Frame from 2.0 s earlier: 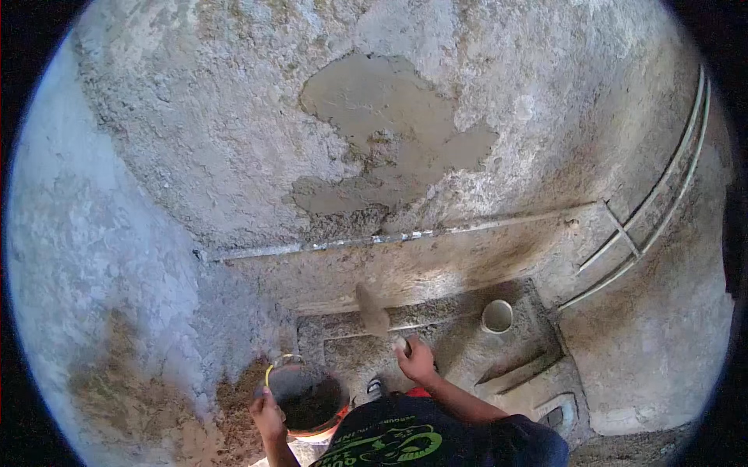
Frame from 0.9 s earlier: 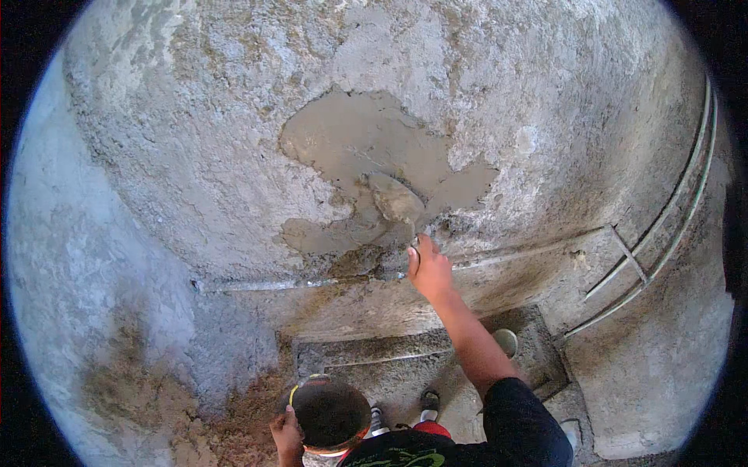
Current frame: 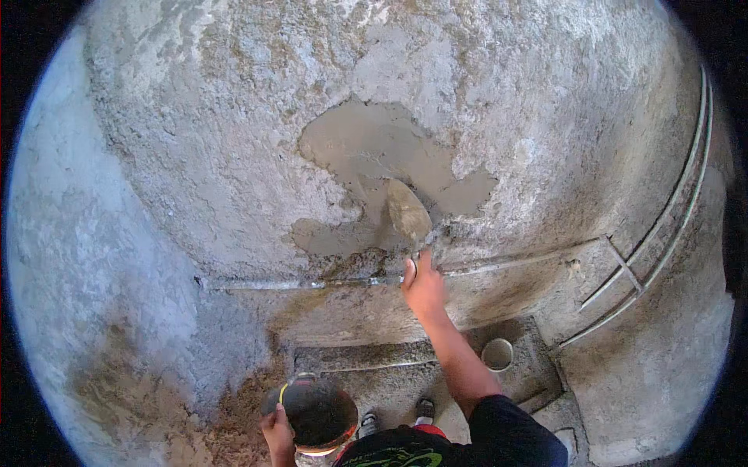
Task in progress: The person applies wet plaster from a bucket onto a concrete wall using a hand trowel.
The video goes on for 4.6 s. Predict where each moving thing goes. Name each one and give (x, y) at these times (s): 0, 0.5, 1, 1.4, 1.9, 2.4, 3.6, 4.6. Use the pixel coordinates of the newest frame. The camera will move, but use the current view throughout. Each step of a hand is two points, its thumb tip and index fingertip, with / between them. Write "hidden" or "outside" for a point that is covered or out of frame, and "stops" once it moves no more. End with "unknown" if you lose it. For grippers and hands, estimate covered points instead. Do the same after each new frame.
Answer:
metal hand trowel: (410, 219) (418, 238) (437, 303) (426, 232) (438, 214) (401, 209) (394, 238) (371, 241)
orange plaster bucket with yellow handle: (314, 414) (313, 422) (305, 426) (328, 414) (337, 409) (336, 410) (302, 430) (309, 429)
left hand: (276, 406)/(282, 423) (274, 415)/(280, 432) (265, 423)/(278, 439) (283, 416)/(296, 431) (296, 414)/(309, 429) (290, 409)/(301, 426) (262, 422)/(273, 433) (268, 425)/(275, 430)
right hand: (410, 264)/(424, 253) (414, 284)/(422, 276) (445, 324)/(452, 310) (452, 271)/(457, 254) (453, 264)/(458, 247) (413, 254)/(422, 239) (416, 276)/(423, 265) (401, 268)/(409, 262)

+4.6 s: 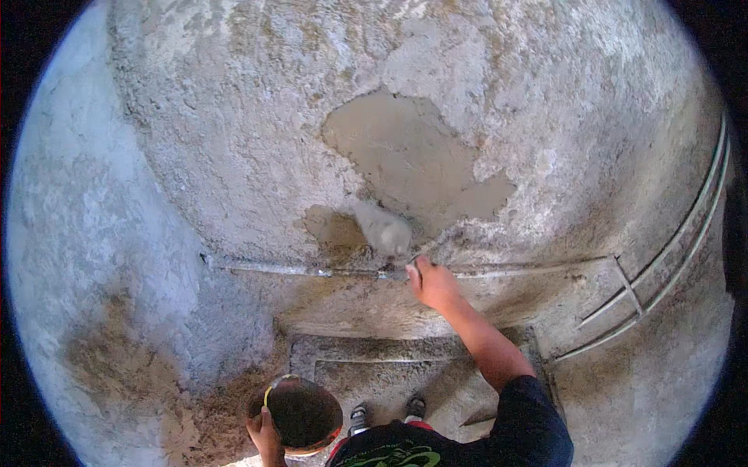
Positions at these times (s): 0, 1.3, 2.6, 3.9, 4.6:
metal hand trowel: (386, 235) (417, 257) (419, 406) (479, 422) (409, 393)
orange plaster bucket with yellow handle: (300, 416) (301, 398) (333, 392) (422, 418) (384, 415)
left hand: (260, 408)/(267, 413) (258, 389)/(263, 406) (303, 374)/(303, 389) (400, 395)/(389, 413) (367, 384)/(353, 400)
right hand: (412, 264)/(421, 259) (416, 288)/(417, 288) (426, 430)/(437, 421) (489, 425)/(495, 411) (445, 395)/(442, 386)

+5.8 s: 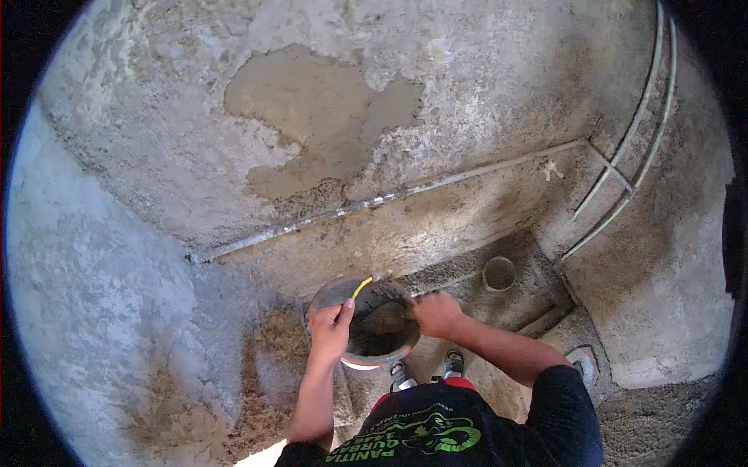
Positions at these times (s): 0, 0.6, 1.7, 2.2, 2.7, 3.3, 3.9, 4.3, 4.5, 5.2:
metal hand trowel: (389, 315) (380, 330) (409, 361) (408, 331) (398, 333) (441, 313) (452, 137) (428, 277) (428, 273) (411, 122)
orange plaster bucket with yellow handle: (368, 325) (370, 328) (392, 348) (363, 337) (352, 337) (376, 318) (374, 314) (371, 333) (371, 331) (366, 335)
left hand: (350, 303)/(342, 325) (337, 301)/(336, 324) (389, 311)/(376, 330) (345, 314)/(340, 336) (329, 309)/(325, 332) (346, 293)/(343, 319) (336, 304)/(343, 326) (322, 327)/(333, 348) (322, 328)/(333, 348) (320, 333)/(330, 353)
right hand: (418, 326)/(422, 319) (414, 334)/(416, 325) (434, 349)/(429, 345) (461, 331)/(452, 314) (447, 342)/(449, 323) (488, 301)/(489, 281) (453, 177)/(454, 170) (453, 297)/(459, 300) (453, 291)/(458, 290) (423, 162)/(430, 152)

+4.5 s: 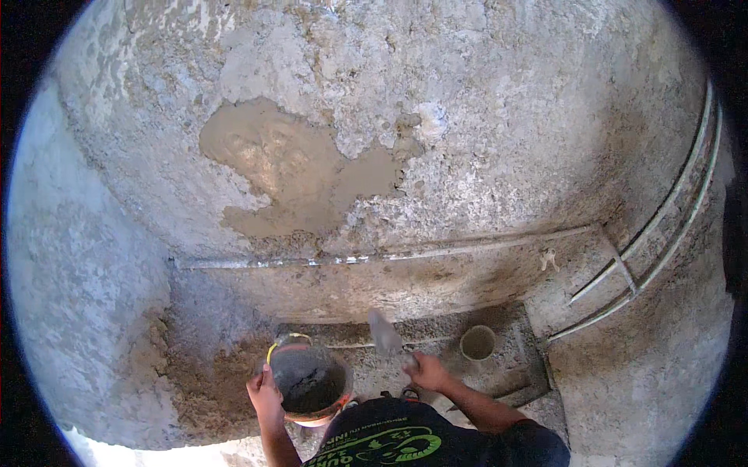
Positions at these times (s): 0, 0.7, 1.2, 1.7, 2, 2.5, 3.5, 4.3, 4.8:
metal hand trowel: (387, 339) (402, 184) (417, 173) (411, 197) (394, 213) (429, 398) (396, 407) (457, 423) (422, 417)
orange plaster bucket with yellow handle: (309, 382) (303, 384) (303, 381) (294, 392) (289, 393) (291, 384) (325, 406) (373, 434) (391, 433)
left hand: (264, 365)/(268, 386) (261, 369)/(266, 389) (259, 368)/(265, 388) (250, 376)/(257, 393) (249, 377)/(254, 393) (253, 361)/(254, 374) (302, 381)/(304, 392) (355, 411)/(347, 422) (377, 402)/(367, 412)
right hand: (406, 364)/(413, 363) (404, 231)/(416, 221) (417, 222)/(429, 212) (402, 246)/(414, 237) (404, 256)/(416, 243) (419, 418)/(428, 419) (402, 435)/(412, 426) (463, 450)/(473, 437) (461, 428)/(458, 418)

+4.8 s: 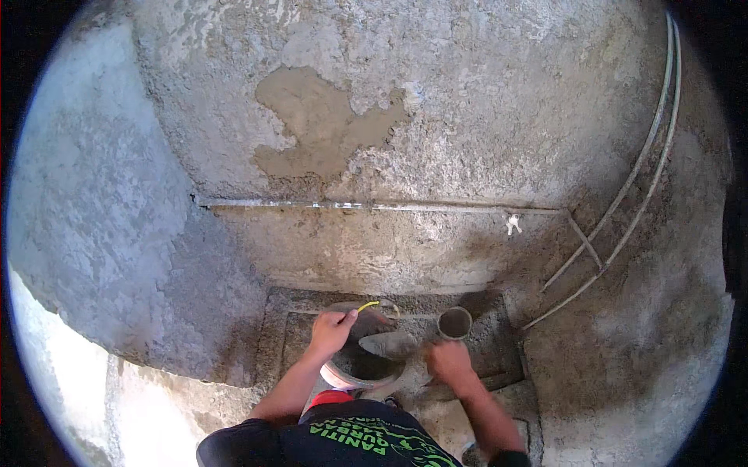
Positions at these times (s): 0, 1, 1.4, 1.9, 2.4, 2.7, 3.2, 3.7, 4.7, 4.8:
metal hand trowel: (395, 346) (327, 315) (333, 306) (331, 313) (377, 274) (376, 272) (380, 217) (358, 264) (349, 218) (341, 236)
orange plaster bucket with yellow handle: (365, 350) (303, 289) (313, 290) (329, 297) (339, 266) (326, 282) (284, 300) (265, 308) (278, 311) (274, 312)
left hand: (355, 313)/(345, 328) (320, 265)/(309, 279) (315, 253)/(305, 267) (325, 261)/(312, 276) (316, 242)/(309, 264) (300, 256)/(296, 276) (257, 285)/(257, 302) (238, 295)/(238, 312) (246, 300)/(250, 316) (245, 300)/(248, 316)
right hand: (431, 361)/(428, 352) (341, 325)/(346, 323) (346, 312)/(350, 310) (369, 316)/(360, 306) (418, 274)/(414, 259) (417, 259)/(412, 244) (382, 256)/(387, 245) (366, 291)/(374, 289) (366, 252)/(374, 241) (359, 265)/(365, 253)

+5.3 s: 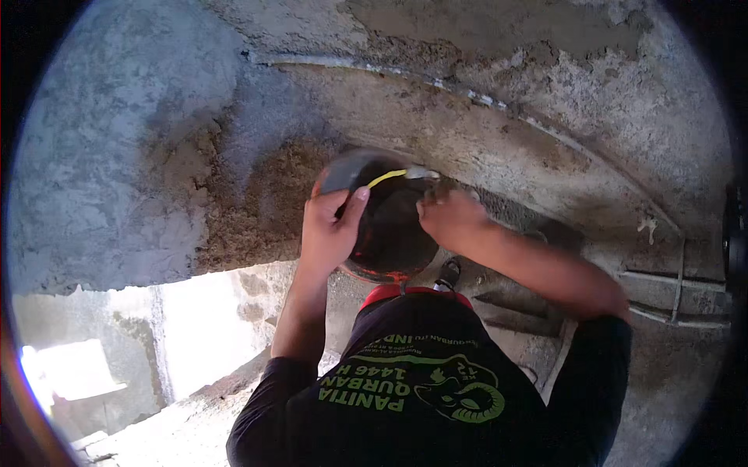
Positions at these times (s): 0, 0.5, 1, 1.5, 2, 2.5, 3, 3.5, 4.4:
metal hand trowel: (409, 217) (443, 231) (438, 241) (412, 250) (383, 260) (422, 211) (498, 260) (493, 197) (552, 126)
orange plaster bucket with yellow handle: (381, 218) (424, 227) (424, 231) (389, 243) (376, 243) (395, 189) (397, 209) (358, 232) (349, 247)
left hand: (362, 191)/(347, 214) (439, 185)/(416, 198) (466, 163)/(440, 178) (435, 173)/(407, 187) (415, 170)/(385, 186) (373, 148)/(356, 182) (355, 164)/(343, 197) (311, 205)/(310, 235) (301, 234)/(308, 246)
right hand: (440, 220)/(434, 206) (450, 255)/(452, 250) (467, 251)/(463, 240) (425, 273)/(422, 261) (410, 276)/(401, 262) (476, 252)/(477, 226) (538, 248)/(555, 230) (483, 213)/(488, 206) (539, 170)/(552, 163)

